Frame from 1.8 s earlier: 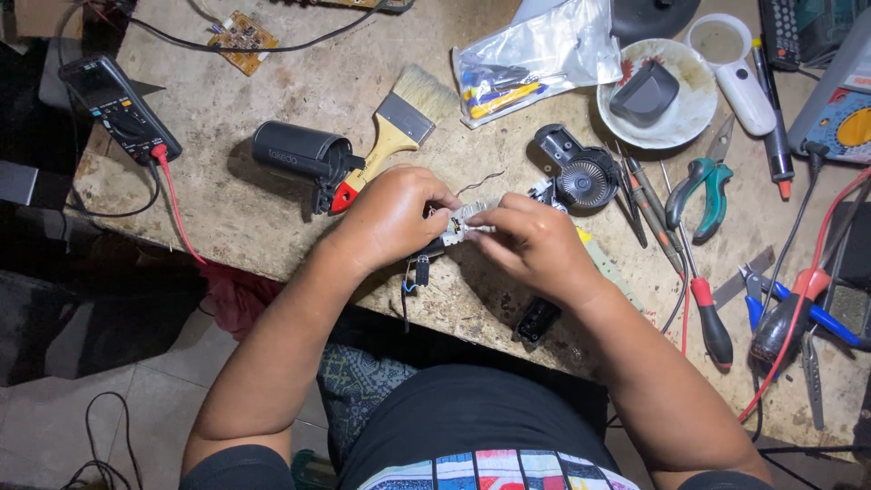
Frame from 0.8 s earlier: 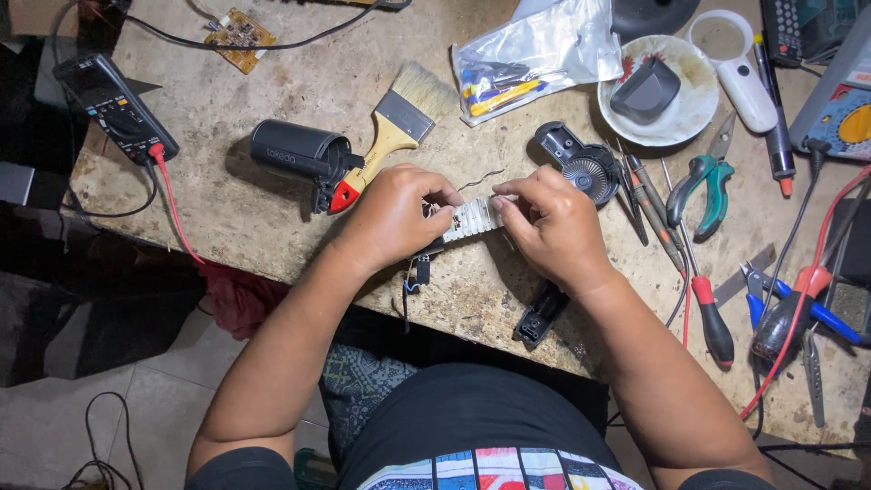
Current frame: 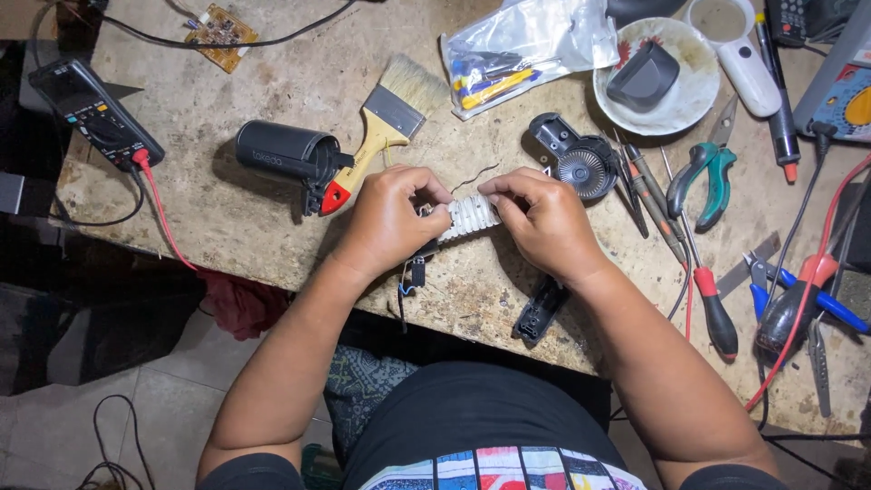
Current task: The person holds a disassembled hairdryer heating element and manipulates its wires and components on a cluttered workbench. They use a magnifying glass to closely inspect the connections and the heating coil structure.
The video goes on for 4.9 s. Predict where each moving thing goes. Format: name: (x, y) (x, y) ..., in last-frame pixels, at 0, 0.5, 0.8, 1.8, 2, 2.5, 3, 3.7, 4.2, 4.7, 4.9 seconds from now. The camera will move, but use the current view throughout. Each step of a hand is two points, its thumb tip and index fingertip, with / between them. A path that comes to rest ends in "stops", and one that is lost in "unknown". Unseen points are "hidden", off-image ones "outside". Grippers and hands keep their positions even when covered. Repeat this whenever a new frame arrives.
left hand: (443, 207)/(445, 203) (440, 206)/(444, 199) (440, 205)/(443, 197) (441, 210)/(447, 203) (442, 211)/(448, 203) (446, 212)/(438, 195) (447, 213)/(439, 195) (446, 212)/(430, 197) (444, 213)/(432, 194) (440, 214)/(424, 193) (441, 213)/(425, 191)

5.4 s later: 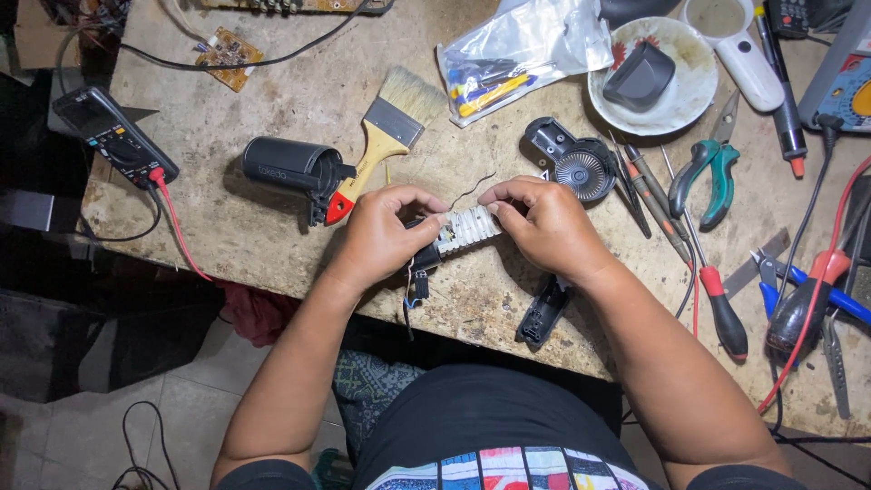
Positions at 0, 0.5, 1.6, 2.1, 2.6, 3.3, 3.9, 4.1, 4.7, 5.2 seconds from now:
hairdryer heating element with motor and wired switch: (453, 234) (455, 233) (456, 234) (456, 234) (459, 236) (461, 236) (466, 232) (471, 233) (448, 225) (421, 222)
left hand: (441, 219)/(444, 205) (441, 225)/(450, 217) (442, 222)/(447, 219) (439, 223)/(443, 221) (443, 248)/(446, 223) (447, 224)/(440, 219) (447, 232)/(436, 230) (449, 230)/(442, 228) (425, 222)/(424, 220) (392, 211)/(395, 210)
right hand: (492, 204)/(483, 200) (494, 204)/(485, 202) (492, 205)/(483, 202) (492, 204)/(482, 202) (493, 205)/(482, 202) (491, 208)/(482, 205) (506, 205)/(493, 195) (519, 189)/(502, 178) (516, 180)/(506, 164) (515, 184)/(507, 163)

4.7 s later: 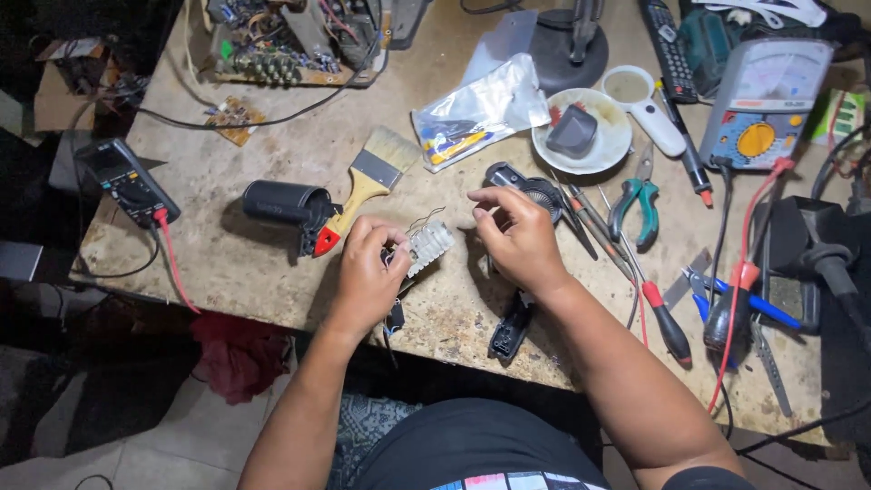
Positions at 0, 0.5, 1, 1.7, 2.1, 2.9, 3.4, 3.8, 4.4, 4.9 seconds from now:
hairdryer heating element with motor and wired switch: (422, 250) (398, 248) (399, 231) stops
left hand: (402, 248)/(401, 247) (373, 239)/(376, 238) (375, 227)/(380, 228) (371, 237)/(369, 231) (391, 309)/(359, 287) (410, 314)/(364, 279) (408, 310)/(365, 276) (400, 309)/(369, 282) (370, 298)/(370, 288) (335, 295)/(331, 286)
right hand: (477, 209)/(468, 196) (477, 213)/(469, 196) (474, 212)/(467, 196) (490, 200)/(484, 179) (496, 196)/(491, 174) (491, 196)/(485, 177) stops

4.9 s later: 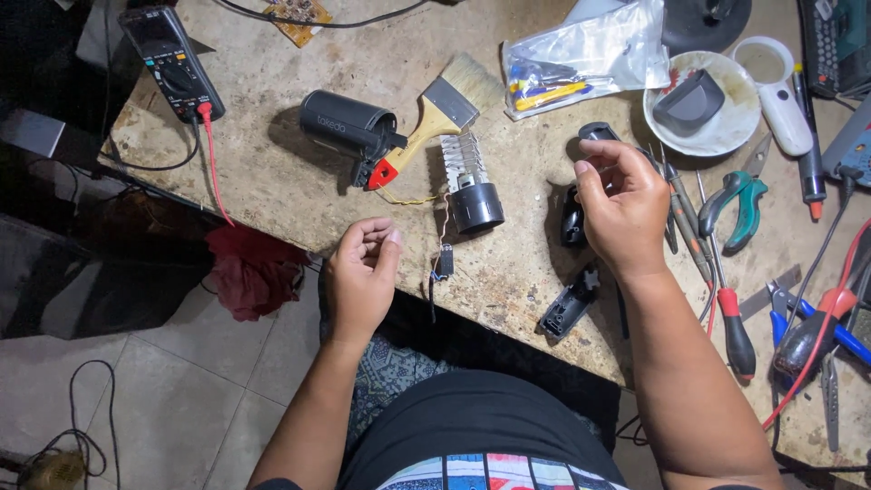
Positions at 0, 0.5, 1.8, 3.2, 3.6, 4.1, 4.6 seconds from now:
hairdryer heating element with motor and wired switch: (470, 184) (470, 184) (472, 184) (471, 199) (474, 198) (477, 188) (488, 172)
white magnifying glass: (773, 94) (773, 94) (773, 94) (770, 91) (800, 108) (869, 72) (506, 236)
left hand: (390, 237)/(386, 227) (421, 222)/(421, 211) (437, 263)/(436, 249) (425, 276)/(427, 250) (424, 273)/(438, 249) (429, 263)/(437, 244) (444, 246)/(449, 227)
right hand: (587, 162)/(587, 140) (577, 169)/(576, 148) (574, 171)/(573, 151) (766, 115)/(796, 110) (759, 131)/(824, 152) (814, 100)/outside (516, 256)/(510, 218)

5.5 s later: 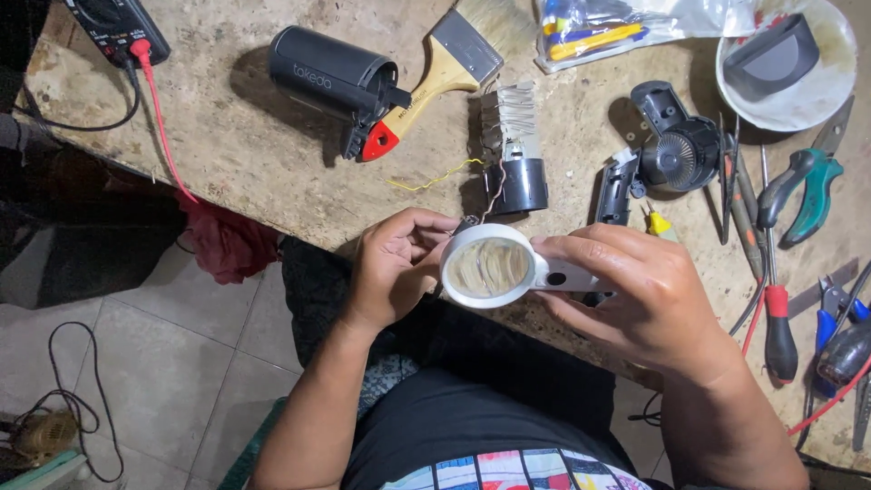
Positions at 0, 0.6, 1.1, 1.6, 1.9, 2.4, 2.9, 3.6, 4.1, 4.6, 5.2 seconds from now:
left hand: (456, 247)/(456, 227) (459, 246)/(451, 227) (451, 250)/(451, 218) (461, 259)/(452, 224) (460, 256)/(460, 214) (451, 261)/(461, 215) (457, 257)/(461, 211) (462, 262)/(443, 219) (460, 254)/(456, 213) (466, 254)/(439, 202) (463, 252)/(458, 213)

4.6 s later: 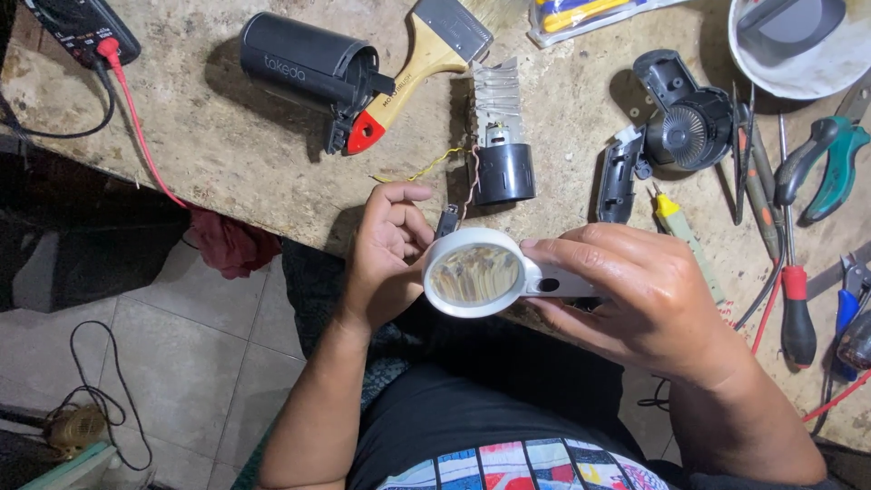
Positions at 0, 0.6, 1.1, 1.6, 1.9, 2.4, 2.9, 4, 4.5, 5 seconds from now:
hairdryer heating element with motor and wired switch: (499, 135) (500, 135) (501, 134) (500, 135) (499, 135) (499, 135) (492, 136) (493, 157) stops
white magnifying glass: (517, 275) (520, 275) (519, 275) (517, 276) (517, 275) (516, 276) (607, 206) (773, 238) (770, 267) (770, 267)
left hand: (457, 250)/(428, 196) (455, 248)/(449, 207) (450, 244)/(444, 203) (440, 247)/(445, 207) (446, 245)/(443, 211) (448, 249)/(441, 215) (426, 249)/(435, 214) (414, 234)/(423, 214) (417, 230)/(423, 211) (435, 218)/(443, 198)
right hand: (524, 301)/(532, 250) (527, 300)/(536, 249) (526, 299)/(537, 251) (526, 300)/(531, 249) (525, 299)/(532, 250) (521, 301)/(532, 250) (591, 240)/(627, 185) (751, 262)/(803, 248) (747, 262)/(825, 230) (480, 196)/(521, 139)

